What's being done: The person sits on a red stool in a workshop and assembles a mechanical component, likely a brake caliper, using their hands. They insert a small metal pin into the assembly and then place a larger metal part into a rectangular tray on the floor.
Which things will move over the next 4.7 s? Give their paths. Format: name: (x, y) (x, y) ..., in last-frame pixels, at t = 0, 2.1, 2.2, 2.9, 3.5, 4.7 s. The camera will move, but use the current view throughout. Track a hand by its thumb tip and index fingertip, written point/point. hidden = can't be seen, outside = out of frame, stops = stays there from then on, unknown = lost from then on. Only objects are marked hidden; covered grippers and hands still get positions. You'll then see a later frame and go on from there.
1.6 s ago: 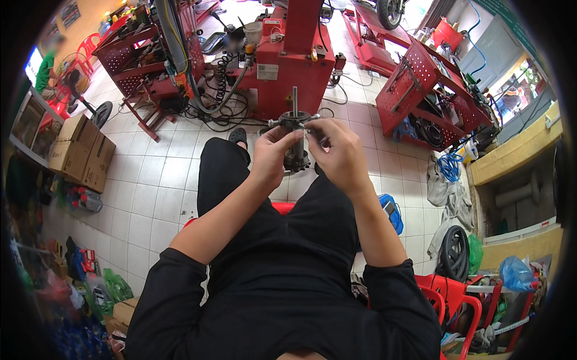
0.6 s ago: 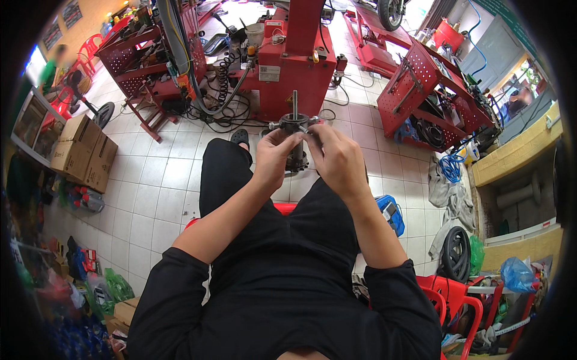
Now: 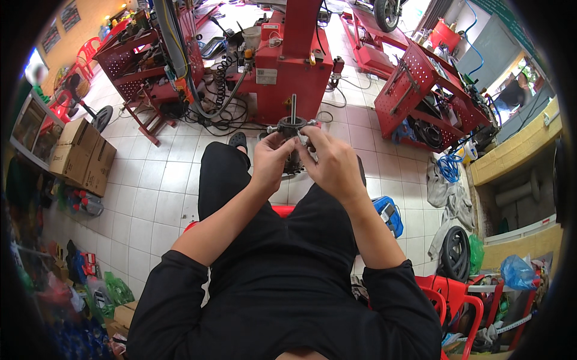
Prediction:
left hand: (293, 139)/(294, 134) (292, 141)/(290, 134) (292, 141)/(291, 134) (295, 149)/(295, 142) stops
right hand: (301, 144)/(307, 138) (305, 140)/(305, 134) (304, 142)/(303, 134) (300, 143)/(315, 151) stops

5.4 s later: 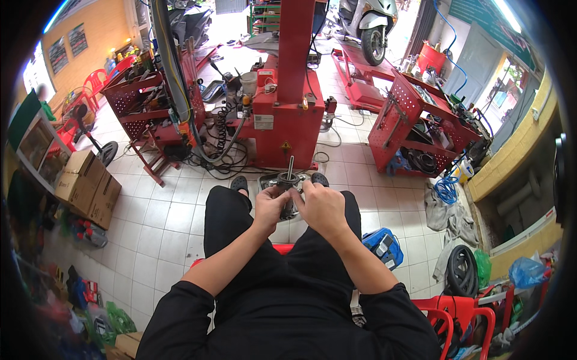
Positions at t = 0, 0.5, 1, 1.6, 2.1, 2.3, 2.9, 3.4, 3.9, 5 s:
metal puller tool with threaded rod and toothed end: (288, 192) (289, 190) (285, 186) (287, 186) (289, 184) (289, 183) (288, 180) stops
left hand: (291, 191)/(292, 188) (294, 191)/(294, 187) (290, 188)/(290, 183) (292, 188)/(293, 183) (296, 188)/(292, 174) (296, 186)/(297, 185) (295, 187)/(296, 181) stops

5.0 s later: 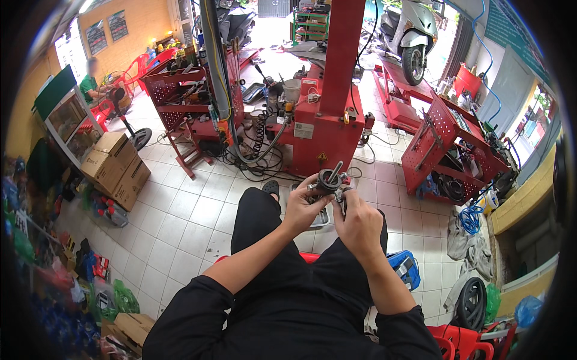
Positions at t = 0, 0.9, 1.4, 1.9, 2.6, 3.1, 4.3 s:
left hand: (330, 199)/(332, 191) (327, 197)/(331, 184) (326, 196)/(330, 179) (328, 199)/(332, 187) stops

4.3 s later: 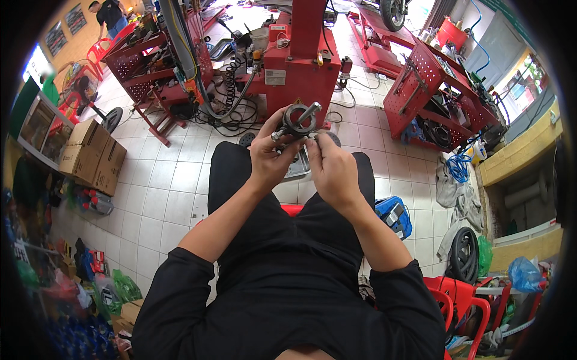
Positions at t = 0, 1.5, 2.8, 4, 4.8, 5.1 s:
left hand: (300, 143)/(304, 129) (298, 137)/(297, 128) (304, 145)/(303, 133) (306, 147)/(305, 136) (294, 115)/(292, 114) (298, 112)/(296, 115)
right hand: (307, 144)/(318, 149) (310, 146)/(314, 130) (317, 140)/(325, 141) (317, 141)/(325, 142) (303, 121)/(305, 113) (288, 125)/(292, 113)

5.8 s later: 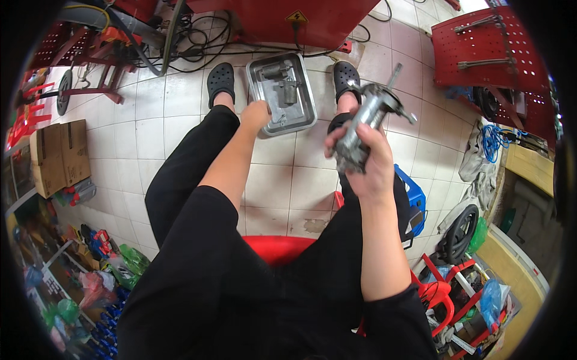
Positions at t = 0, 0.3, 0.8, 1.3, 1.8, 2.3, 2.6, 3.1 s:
metal puller tool with threaded rod and toothed end: (367, 124) (380, 121) (370, 120) (369, 123) (368, 122) (354, 120) (347, 123) (283, 182)
small metal bolt: (279, 121) (279, 121) (283, 126) (286, 124) (288, 121) (293, 99) (287, 60) (240, 138)
left hand: (269, 117)/(267, 113) (280, 118)/(284, 118) (280, 121)/(281, 122) (283, 123)/(284, 122) (286, 123)/(286, 119) (294, 93)/(296, 94) (286, 63)/(291, 64) (238, 130)/(246, 129)
right hand: (364, 125)/(351, 110) (379, 135)/(363, 112) (358, 139)/(353, 117) (354, 143)/(351, 120) (353, 133)/(349, 116) (343, 119)/(341, 111) (342, 112)/(333, 106) (279, 175)/(271, 161)

